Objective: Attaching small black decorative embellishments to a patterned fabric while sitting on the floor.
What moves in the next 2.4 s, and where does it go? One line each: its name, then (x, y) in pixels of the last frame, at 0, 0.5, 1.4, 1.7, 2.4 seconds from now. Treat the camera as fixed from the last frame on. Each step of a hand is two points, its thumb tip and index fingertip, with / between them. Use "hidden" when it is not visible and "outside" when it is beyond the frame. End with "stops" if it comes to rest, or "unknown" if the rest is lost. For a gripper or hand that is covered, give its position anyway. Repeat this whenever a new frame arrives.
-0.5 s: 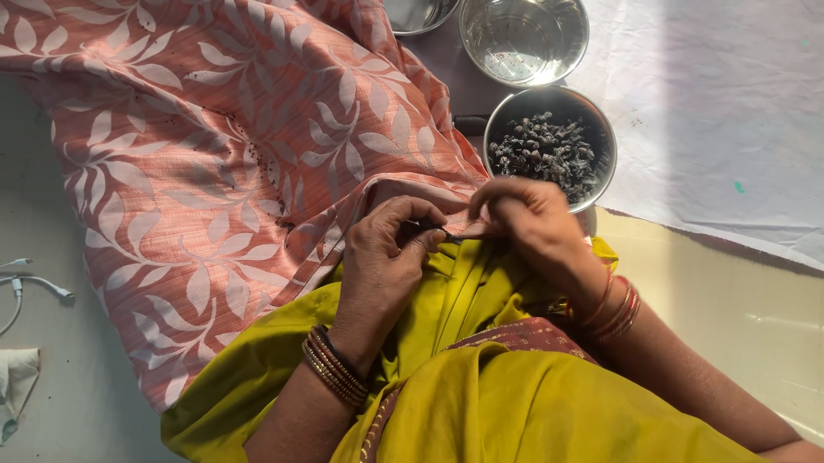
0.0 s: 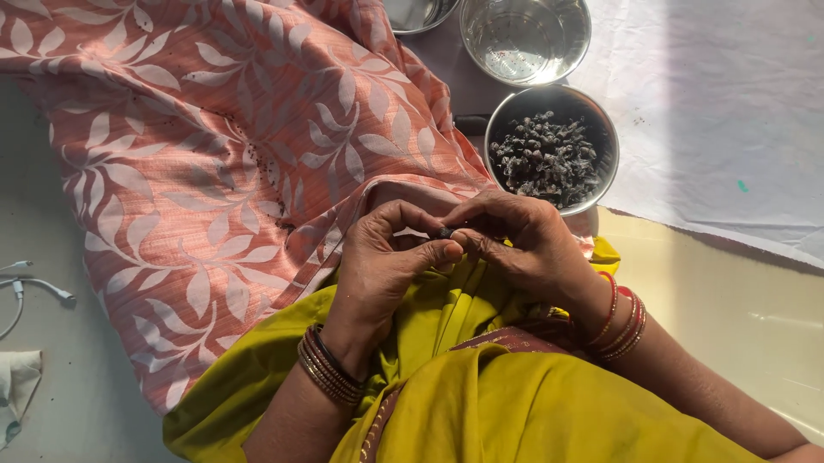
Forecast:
left hand: (451, 244)/(441, 226) (444, 239)/(431, 233) (449, 241)/(447, 221) (440, 232)/(427, 221) (444, 234)/(446, 205)
right hand: (462, 244)/(448, 224) (455, 246)/(446, 229) (473, 234)/(454, 211) (445, 236)/(445, 222) (502, 214)/(480, 207)

